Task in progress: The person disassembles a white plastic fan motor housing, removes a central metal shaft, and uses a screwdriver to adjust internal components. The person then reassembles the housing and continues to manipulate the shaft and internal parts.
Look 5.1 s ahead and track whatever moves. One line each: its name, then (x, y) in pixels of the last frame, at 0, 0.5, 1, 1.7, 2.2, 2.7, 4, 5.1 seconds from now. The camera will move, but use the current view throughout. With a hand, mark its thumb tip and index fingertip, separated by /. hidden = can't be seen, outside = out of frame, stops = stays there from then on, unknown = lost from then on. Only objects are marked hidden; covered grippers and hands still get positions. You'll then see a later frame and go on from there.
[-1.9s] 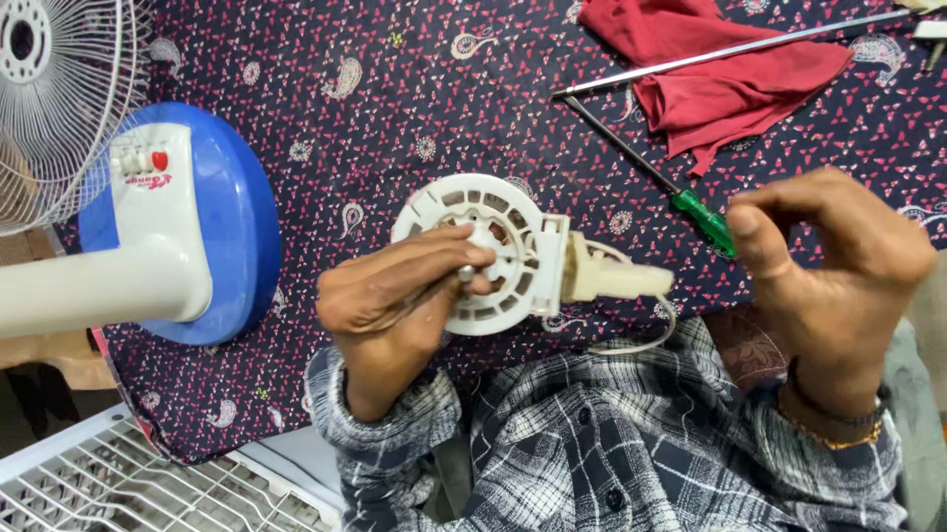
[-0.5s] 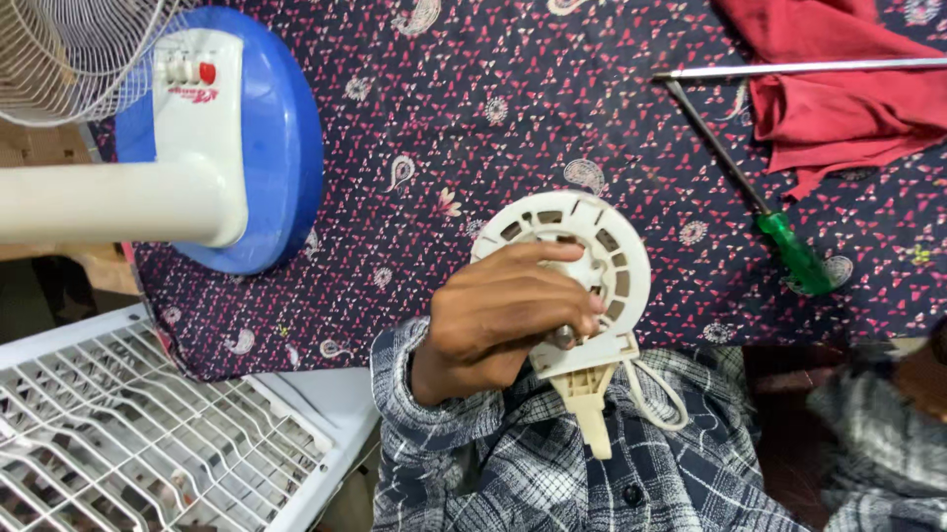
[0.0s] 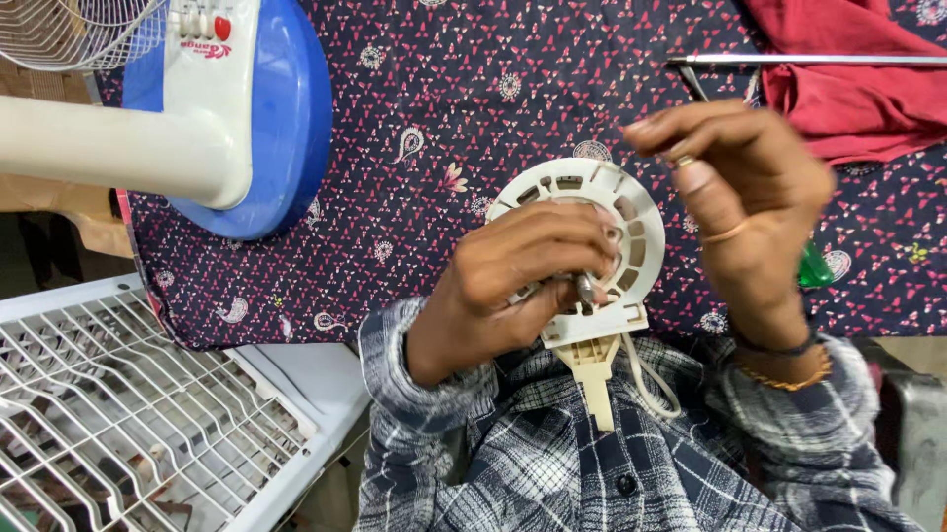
white plastic fan motor housing: (577, 248) (557, 256) (553, 246) (551, 250) (549, 251) (555, 249) (546, 255) (524, 245)
small metal screw: (682, 161) (650, 218) (649, 233) (648, 240) (641, 244) (644, 242) (622, 241) (679, 249)
left hand: (576, 285)/(600, 262) (574, 280)/(577, 278) (581, 286)/(568, 273) (587, 307)/(571, 291) (598, 314)/(589, 299) (597, 309)/(582, 297) (585, 318)/(574, 303) (534, 261)/(535, 237)
right hand: (684, 153)/(685, 142) (650, 220)/(638, 208) (650, 245)/(644, 228) (650, 250)/(644, 232) (648, 250)/(636, 233) (655, 245)/(635, 235) (638, 241)/(615, 232) (696, 243)/(675, 245)

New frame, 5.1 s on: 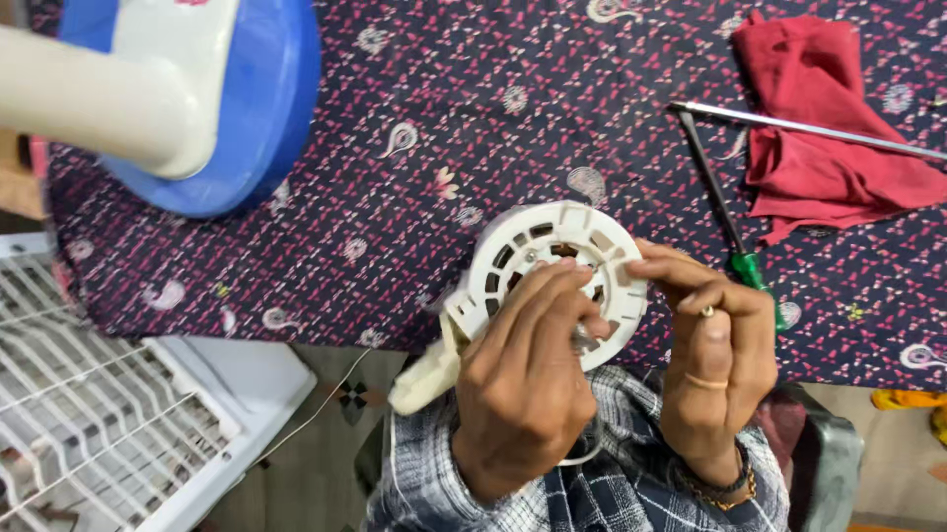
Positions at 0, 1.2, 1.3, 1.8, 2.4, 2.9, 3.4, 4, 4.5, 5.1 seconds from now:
white plastic fan motor housing: (556, 284) (637, 233) (639, 240) (631, 257) (632, 259) (622, 252) (618, 252) (655, 242) (665, 244) (684, 246)
small metal screw: (707, 312) (726, 274) (710, 279) (681, 288) hidden hidden hidden hidden hidden hidden
left hand: (572, 305)/(582, 283) (662, 274)/(656, 260) (663, 282)/(656, 271) (649, 300)/(668, 274) (641, 291)/(671, 270) (648, 300)/(675, 270) (624, 292)/(670, 252) (679, 276)/(717, 233) (687, 282)/(726, 238) (699, 292)/(747, 254)
right hand: (729, 310)/(700, 305) (732, 280)/(741, 260) (705, 286)/(730, 269) (694, 294)/(704, 279) (660, 314)/(681, 300) (649, 298)/(655, 294) (643, 295)/(638, 295) (664, 342)/(665, 332) (679, 339)/(683, 333) (682, 333)/(694, 310)

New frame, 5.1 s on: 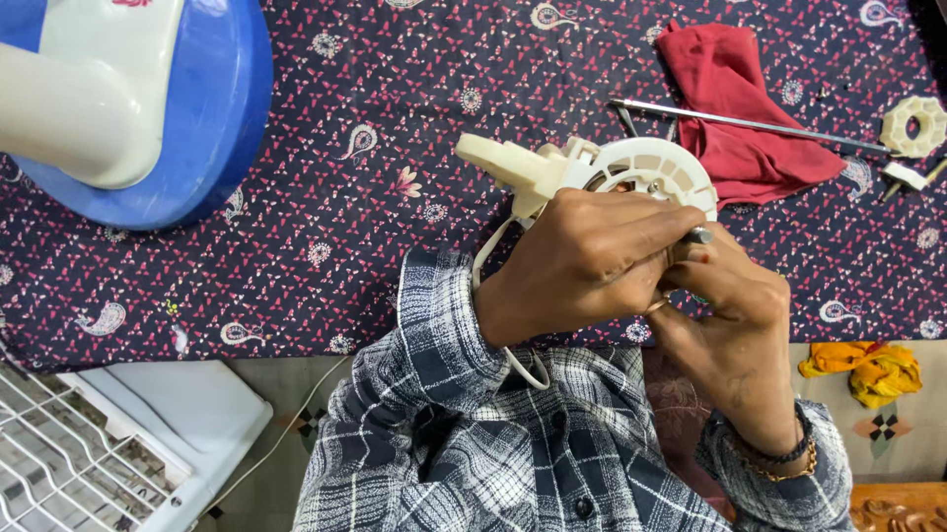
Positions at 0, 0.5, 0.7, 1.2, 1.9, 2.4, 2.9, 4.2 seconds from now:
white plastic fan motor housing: (644, 211) (655, 212) (658, 212) (659, 211) (663, 213) stops
left hand: (662, 248)/(700, 208) (679, 259)/(714, 220) (679, 257)/(715, 220) (670, 252)/(708, 214) (673, 250)/(711, 213) (685, 248)/(714, 211) (690, 248)/(715, 208) (697, 256)/(728, 220)
right hand: (646, 293)/(656, 269) (647, 296)/(663, 270) (651, 299)/(671, 282) (648, 296)/(667, 278) (658, 300)/(677, 280) (642, 296)/(672, 290) (649, 283)/(679, 278) (638, 310)/(659, 285)

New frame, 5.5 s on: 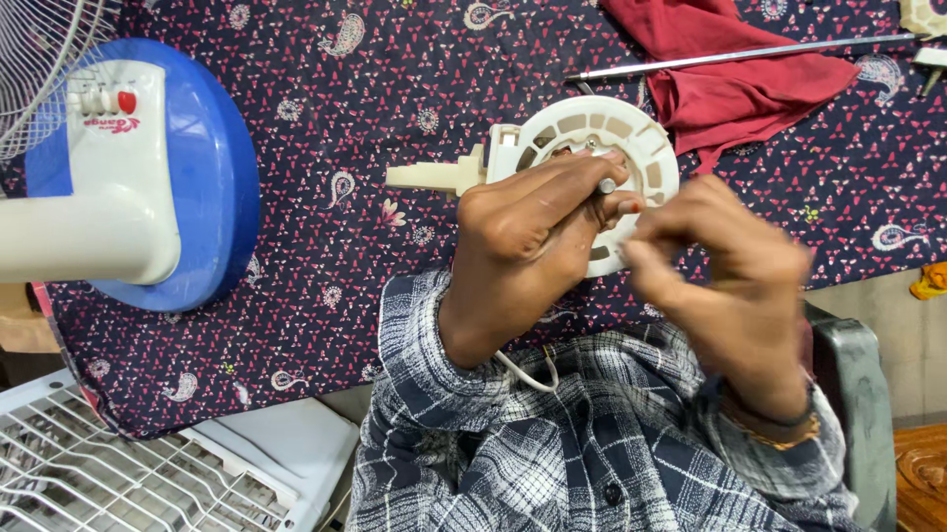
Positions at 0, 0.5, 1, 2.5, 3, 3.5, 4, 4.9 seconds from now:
white plastic fan motor housing: (592, 186) (590, 174) (579, 174) (511, 108) (524, 89) (533, 88) (537, 90) (581, 163)
left hand: (596, 199)/(612, 162) (585, 221)/(556, 164) (450, 237)/(371, 186) (495, 186)/(470, 170) (471, 206)/(469, 152) (495, 265)/(490, 207) (507, 263)/(498, 206) (642, 338)/(586, 281)
right hand: (641, 254)/(653, 248) (721, 254)/(713, 262) (689, 234)/(675, 216) (571, 216)/(594, 75) (580, 192)/(607, 66) (587, 187)/(615, 61) (591, 186)/(618, 59) (675, 174)/(677, 106)

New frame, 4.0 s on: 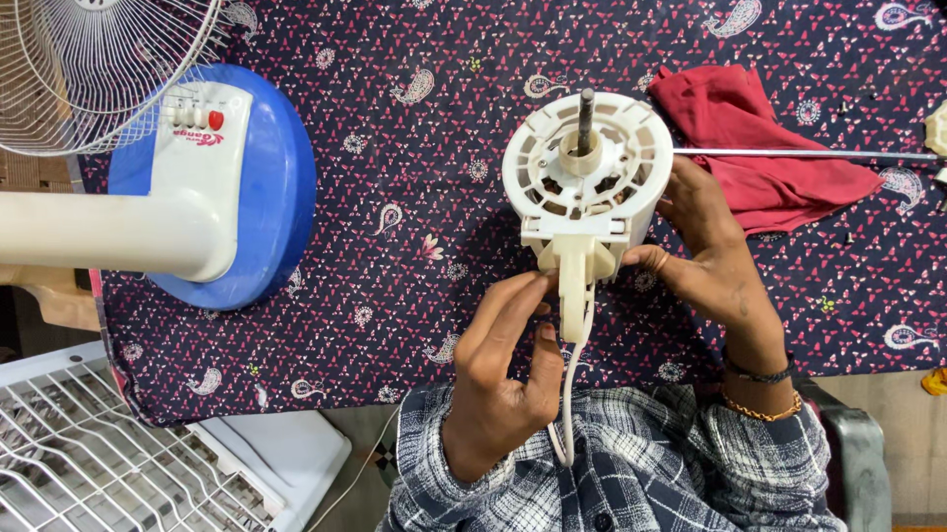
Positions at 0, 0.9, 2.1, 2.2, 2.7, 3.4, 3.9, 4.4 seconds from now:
white plastic fan motor housing: (587, 174) (624, 242) (628, 312) stops
long metal screwdriver: (784, 152) (784, 152) (765, 43) (724, 41) (703, 49) (749, 50) (801, 56) (688, 55)
left hand: (544, 326)/(544, 276) (659, 414)/(613, 353) (629, 275)/(662, 216) (615, 255)/(649, 216) (588, 239)/(608, 227) (600, 263)/(621, 225) (624, 266)/(642, 219) (532, 296)/(565, 232)
right hand: (624, 262)/(662, 156) (703, 262)/(711, 204) (732, 212)/(718, 211) (669, 212)/(651, 220) (632, 222)/(607, 225) (638, 269)/(653, 252) (648, 323)/(621, 259) unknown

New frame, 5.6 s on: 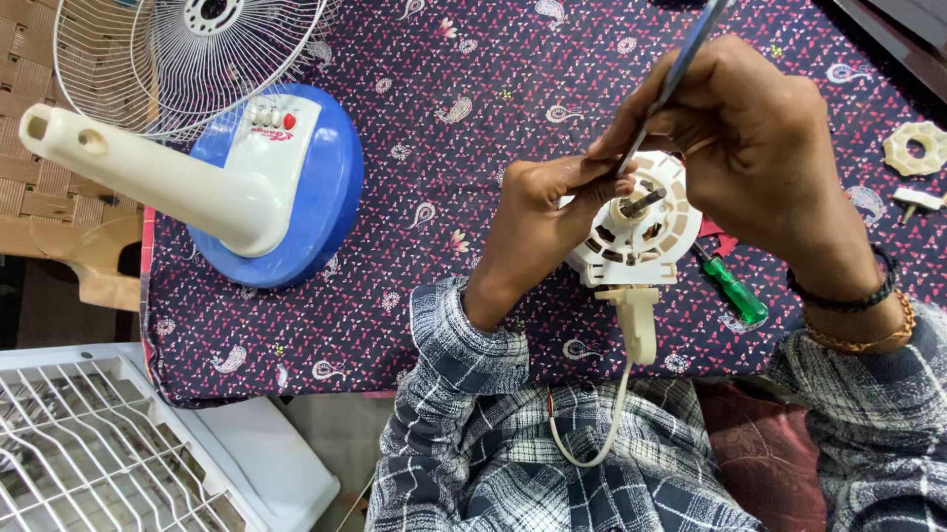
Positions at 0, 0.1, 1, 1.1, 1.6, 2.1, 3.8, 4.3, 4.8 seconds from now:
white plastic fan motor housing: (630, 219) (630, 219) (630, 219) (630, 219) (630, 219) (634, 222) (585, 204) (583, 207) (600, 183)
long metal screwdriver: (688, 55) (683, 60) (712, 66) (688, 64) (683, 67) (671, 72) hidden (665, 175) (894, 127)
left hand: (621, 188)/(631, 165) (620, 190)/(629, 165) (620, 197)/(634, 167) (612, 201)/(628, 175) (642, 228)/(617, 199) (667, 205)/(662, 193) (670, 206)/(656, 185) (677, 205)/(662, 202) (634, 182)/(630, 170)
right hand: (635, 119)/(648, 100) (632, 129)/(647, 103) (617, 133)/(656, 116) (616, 148)/(630, 110) (618, 160)/(621, 139) (622, 158)/(623, 141) unknown

